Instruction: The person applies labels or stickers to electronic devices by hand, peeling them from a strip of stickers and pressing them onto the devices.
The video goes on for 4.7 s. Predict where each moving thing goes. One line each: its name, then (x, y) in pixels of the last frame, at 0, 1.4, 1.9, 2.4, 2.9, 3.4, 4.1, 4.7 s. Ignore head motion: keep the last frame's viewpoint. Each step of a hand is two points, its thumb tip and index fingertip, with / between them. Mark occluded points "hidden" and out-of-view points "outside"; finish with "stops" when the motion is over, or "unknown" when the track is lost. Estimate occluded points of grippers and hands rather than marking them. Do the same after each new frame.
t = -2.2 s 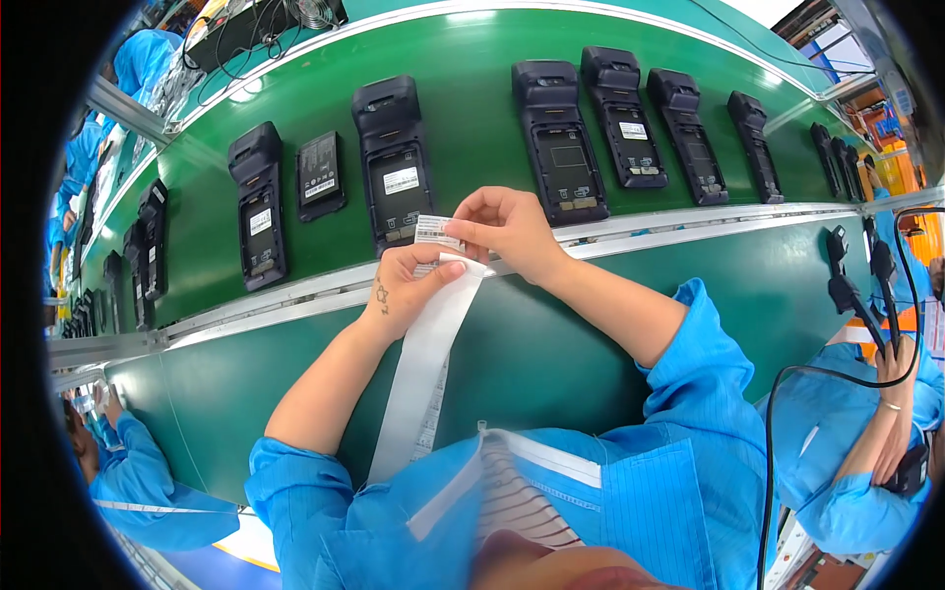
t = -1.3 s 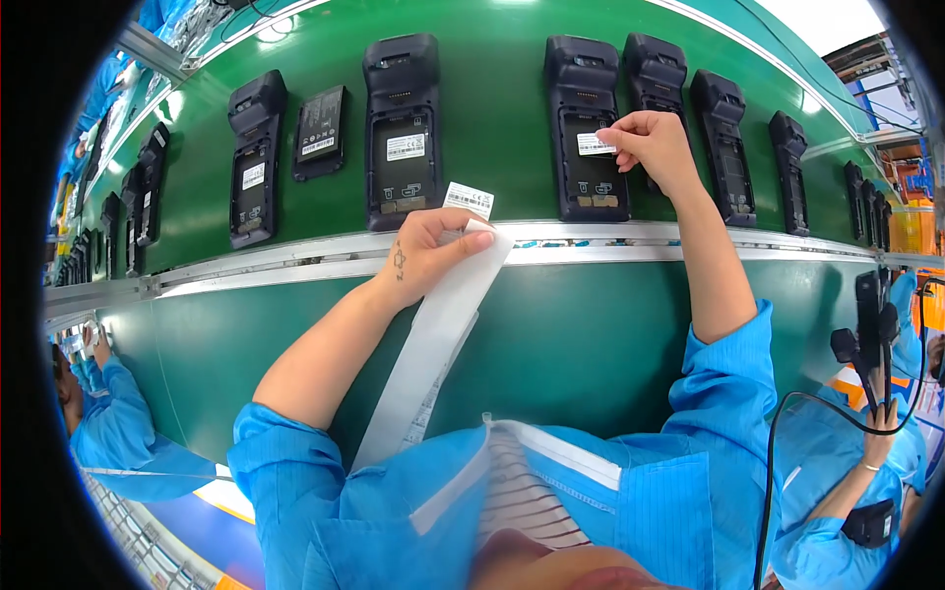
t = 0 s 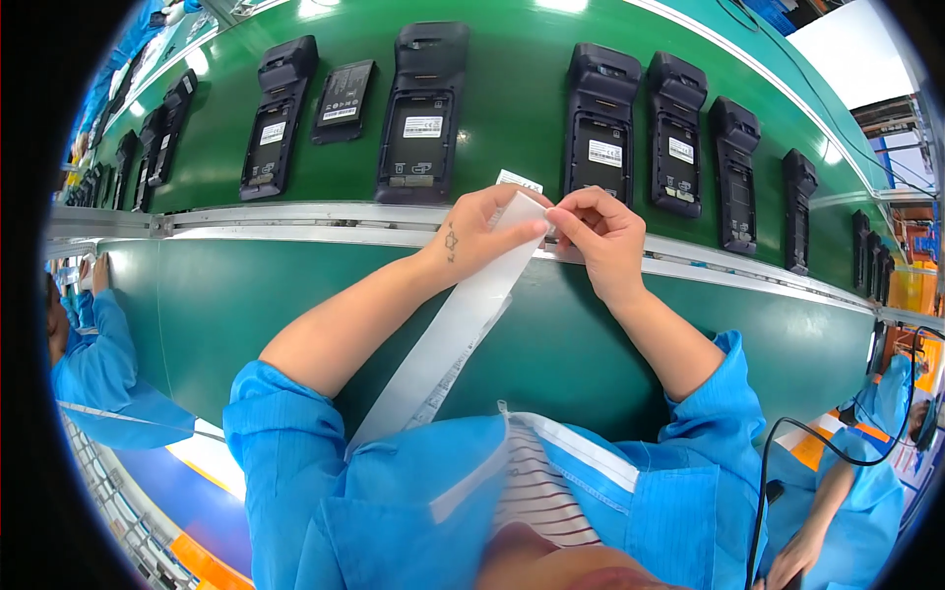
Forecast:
long white label backing strip: (450, 332) (499, 338) (515, 348) (537, 362) (552, 348) (556, 354) (558, 355) (604, 346)
white barcode label: (518, 183) (577, 202) (591, 201) (636, 237) (627, 206) (676, 170) (741, 161) (744, 193)
white barcode label: hidden hidden hidden hidden hidden (642, 220) (641, 221) (665, 227)
left hand: (543, 215)/(541, 214) (590, 241)/(587, 241) (610, 270)/(600, 255) (646, 289)/(643, 275) (648, 259)/(650, 250) (657, 273)/(655, 266) (651, 270)/(640, 266) (671, 251)/(664, 254)
right hand: (558, 214)/(561, 209) (608, 142)/(619, 147) (607, 209)/(617, 200) (638, 238)/(645, 241) (644, 206)/(648, 195) (692, 176)/(690, 175) (755, 168)/(752, 163) (748, 183)/(746, 187)

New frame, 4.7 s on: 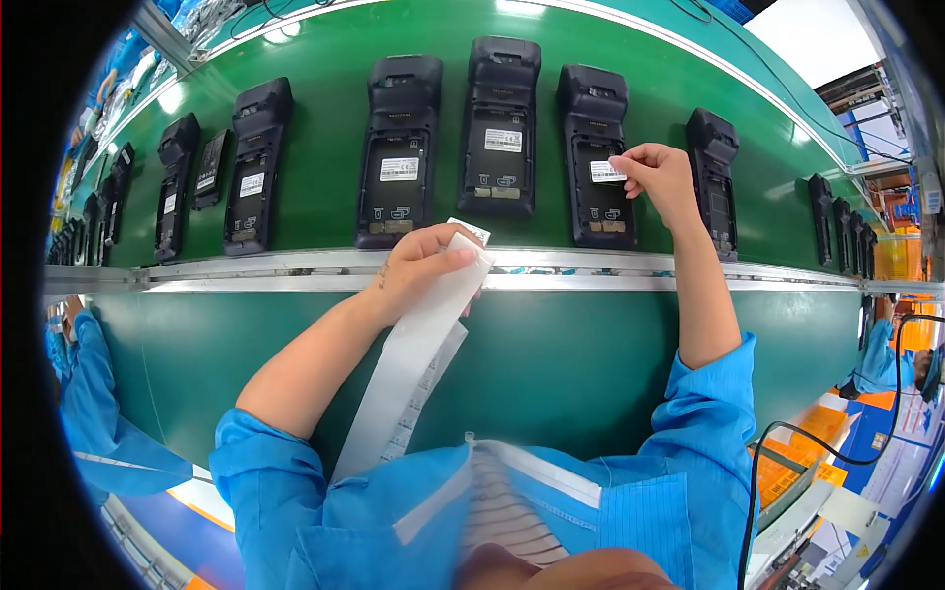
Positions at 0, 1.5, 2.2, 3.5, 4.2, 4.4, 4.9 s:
long white label backing strip: (406, 361) (454, 364) (478, 368) (521, 374) (547, 376) (550, 380) (554, 365)
white barcode label: (470, 230) (508, 222) hidden (589, 229) (622, 243) (628, 253) (609, 227)
left hand: (473, 255)/(480, 259) (526, 245)/(525, 259) (559, 259)/(554, 259) (611, 277)/(611, 267) (629, 288)/(628, 272) (634, 297)/(633, 283) (624, 275)/(616, 263)
right hand: (616, 160)/(619, 165) (550, 249)/(550, 243) (610, 159)/(615, 164) (602, 224)/(608, 216) (624, 249)/(634, 248) (628, 258)/(636, 264) (620, 233)/(620, 230)

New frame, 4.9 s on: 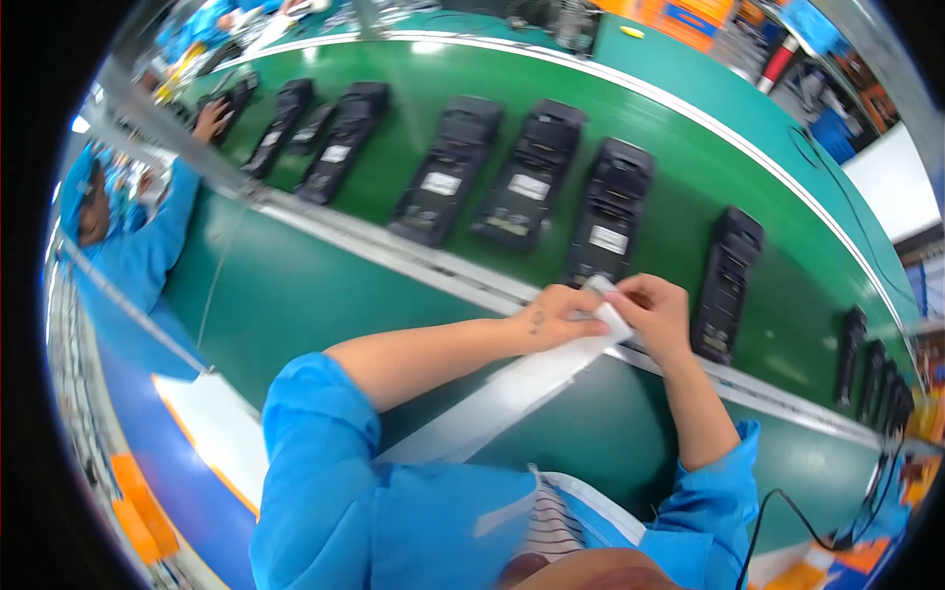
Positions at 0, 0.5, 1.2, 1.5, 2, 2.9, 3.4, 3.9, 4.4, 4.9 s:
long white label backing strip: (509, 391) (522, 390) (538, 397) (554, 399) (564, 402) (583, 413) (596, 419) (608, 420) (616, 426) (613, 427)
white barcode label: (600, 286) (612, 286) (745, 281) (726, 300) stops
left hand: (602, 336)/(602, 326) (612, 328)/(616, 323) (625, 341)/(630, 338) (628, 346)/(633, 343) (641, 349)/(642, 347) (670, 339)/(662, 350) (678, 357)/(676, 347) (687, 361)/(685, 358) (697, 368)/(694, 363) (700, 363)/(696, 355)
right hand: (610, 296)/(613, 295) (622, 297)/(621, 294) (754, 278)/(753, 282) (732, 293)/(733, 298) (731, 293)/(732, 298) (688, 345)/(686, 342) (698, 339)/(700, 337) (727, 288)/(728, 292) (725, 288)/(726, 293) (719, 282)/(735, 287)

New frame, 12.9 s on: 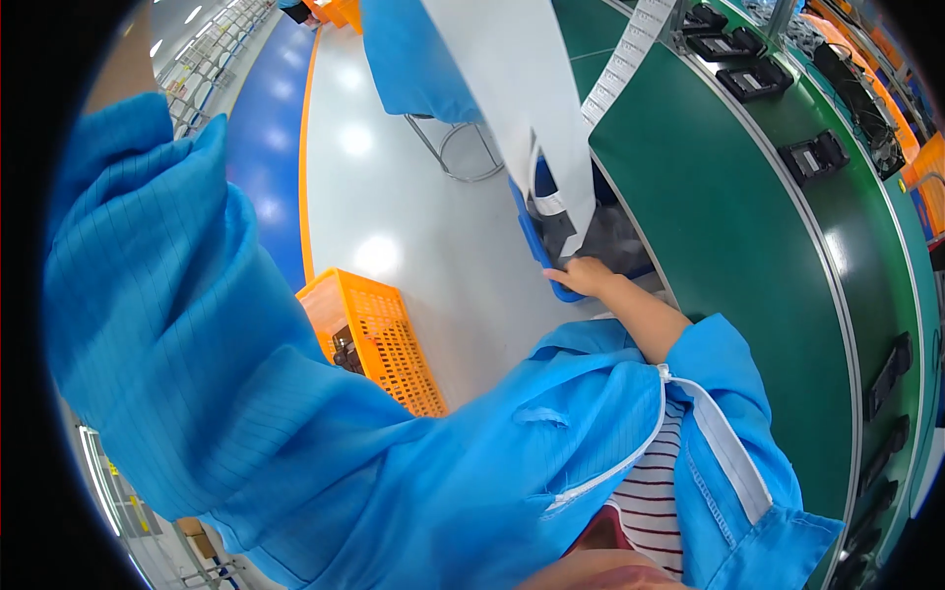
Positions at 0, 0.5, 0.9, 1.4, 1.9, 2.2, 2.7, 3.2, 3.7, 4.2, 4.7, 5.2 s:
long white label backing strip: hidden hidden hidden (470, 36) (742, 325) (732, 354) (729, 366) (744, 378) (580, 82) (797, 285) (828, 311) (818, 333)
white barcode label: hidden hidden hidden hidden hidden hidden hidden hidden hidden hidden (880, 304) (873, 329)
right hand: (549, 279)/(575, 265) (542, 303)/(559, 286) (697, 0)/(714, 12) (681, 100)/(698, 92) unknown

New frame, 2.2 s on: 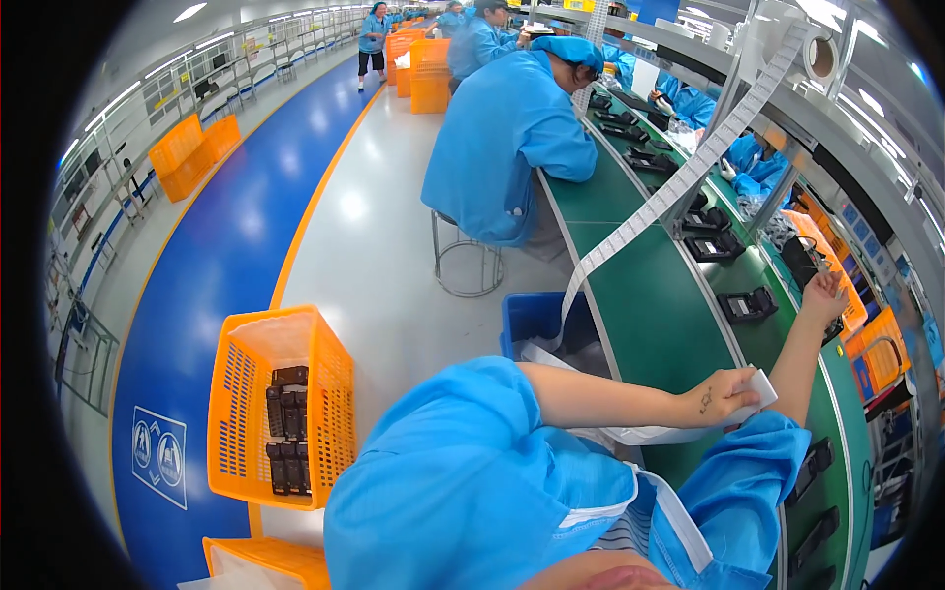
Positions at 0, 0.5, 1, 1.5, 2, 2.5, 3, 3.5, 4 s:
long white label backing strip: (664, 434) (662, 443) (675, 445) (604, 222) (720, 399) (746, 415) (738, 434) (740, 443) (744, 454)
white barcode label: hidden hidden hidden hidden hidden (796, 414) (791, 436) stops
left hand: (758, 396)/(762, 393) (767, 400)/(770, 390) (743, 407)/(742, 416) (668, 125)/(670, 135) (781, 413)/(774, 420) (789, 428)/(785, 434) (776, 454)/(773, 459) (776, 463)/(775, 466) (782, 464)/(777, 469)
right hand: (845, 285)/(835, 270) (765, 313)/(769, 322) (760, 322)/(759, 331) (779, 460)/(778, 460) (868, 469)/(915, 420) (806, 424)/(801, 422) (793, 436)/(792, 439) (783, 450)/(780, 457) (790, 451)/(791, 450)

